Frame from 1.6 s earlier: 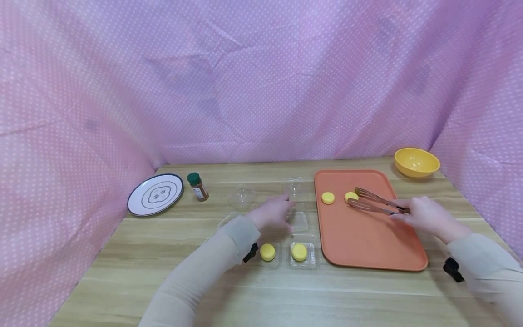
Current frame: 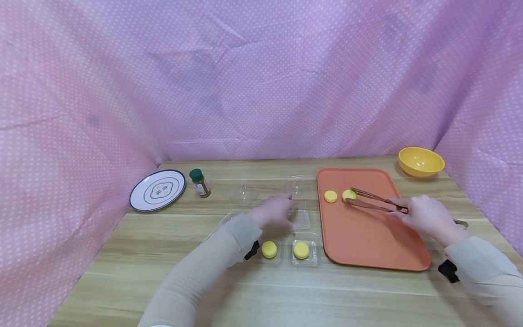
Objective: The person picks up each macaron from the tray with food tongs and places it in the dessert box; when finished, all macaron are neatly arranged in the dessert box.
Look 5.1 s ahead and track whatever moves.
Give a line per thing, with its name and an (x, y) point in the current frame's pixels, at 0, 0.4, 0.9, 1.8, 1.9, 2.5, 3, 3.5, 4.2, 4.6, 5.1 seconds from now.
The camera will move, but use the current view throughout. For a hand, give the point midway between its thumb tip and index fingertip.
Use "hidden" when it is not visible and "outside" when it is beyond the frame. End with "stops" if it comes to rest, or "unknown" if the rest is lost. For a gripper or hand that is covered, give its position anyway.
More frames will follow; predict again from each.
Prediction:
metal food tongs: (403, 209) (403, 208) (397, 207) (376, 213) (374, 214) (362, 216) (357, 218) (354, 217) (358, 219) stops
yellow macaron: (349, 195) (348, 192) (340, 189) (319, 201) (317, 202) (307, 208) (304, 211) (300, 211) (299, 217) stops
right hand: (390, 207) (391, 207) (386, 205) (363, 214) (361, 215) (348, 217) (343, 220) (340, 220) (344, 221) stops

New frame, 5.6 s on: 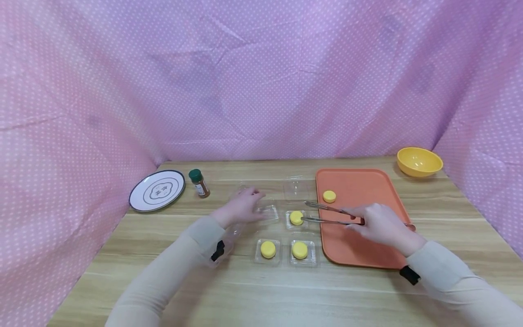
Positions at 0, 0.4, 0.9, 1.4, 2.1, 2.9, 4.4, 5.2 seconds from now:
metal food tongs: (358, 219) (359, 220) (359, 220) (365, 217) (378, 211) (384, 202) (376, 207) (378, 208)
right hand: (345, 222) (346, 222) (346, 222) (351, 218) (364, 211) (372, 204) (363, 213) (362, 208)

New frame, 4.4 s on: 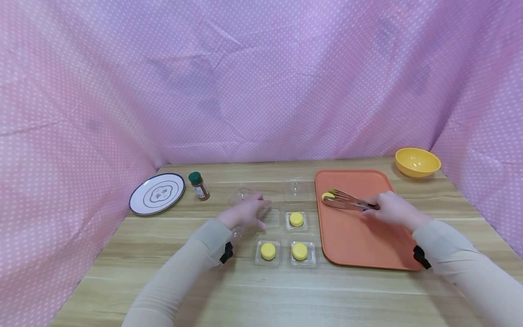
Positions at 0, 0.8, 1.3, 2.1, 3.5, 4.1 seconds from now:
metal food tongs: (375, 207) (377, 208) (373, 209) (353, 211) (315, 214) (312, 213)
yellow macaron: (328, 197) (327, 197) (323, 196) (300, 201) (270, 211) (268, 212)
right hand: (362, 213) (361, 208) (359, 208) (337, 213) (302, 216) (299, 216)

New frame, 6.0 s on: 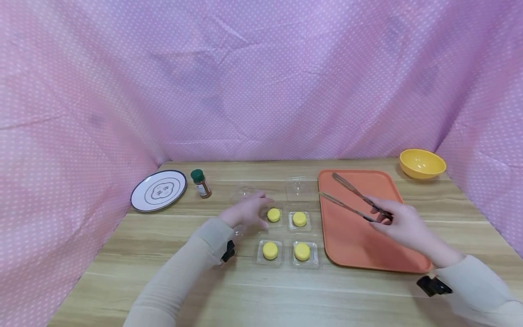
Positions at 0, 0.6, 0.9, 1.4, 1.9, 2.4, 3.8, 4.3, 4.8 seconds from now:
metal food tongs: (381, 215) (435, 216) (446, 219) (457, 224) (454, 228) (449, 227) stops
left hand: (269, 216) (269, 216) (269, 216) (270, 216) (270, 216) (270, 216) (270, 216) (266, 213) (251, 215)
right hand: (368, 212) (426, 211) (437, 212) (454, 218) (454, 220) (446, 221) (453, 217) (415, 216) (377, 225)

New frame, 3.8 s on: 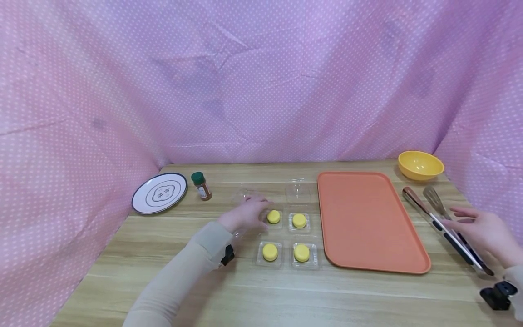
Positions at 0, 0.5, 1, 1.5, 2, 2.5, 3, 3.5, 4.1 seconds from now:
clear plastic dome lid: hidden hidden (217, 253) (217, 253) (217, 253) (217, 253) (216, 252) (218, 255) (216, 240)
left hand: (269, 217) (266, 214) (251, 216) (233, 235) (226, 251) (225, 258) (223, 258) (221, 258) (216, 237)
right hand: (451, 217) (413, 217) (375, 226) (354, 229) (340, 236) (330, 239) (326, 242) (319, 244) (307, 242)

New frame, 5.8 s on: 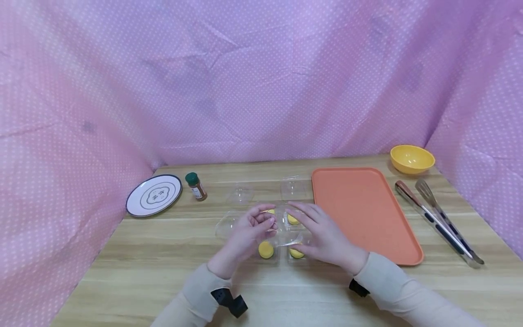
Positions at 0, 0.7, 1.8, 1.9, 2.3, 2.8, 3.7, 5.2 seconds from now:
clear plastic dome lid: (285, 227) (292, 235) (298, 247) stops
left hand: (274, 216) (287, 233) (293, 248) (293, 248) (294, 249) (296, 250) (295, 253) (265, 242)
right hand: (287, 232) (296, 236) (299, 249) (299, 250) (299, 251) (302, 251) (302, 254) (301, 245)

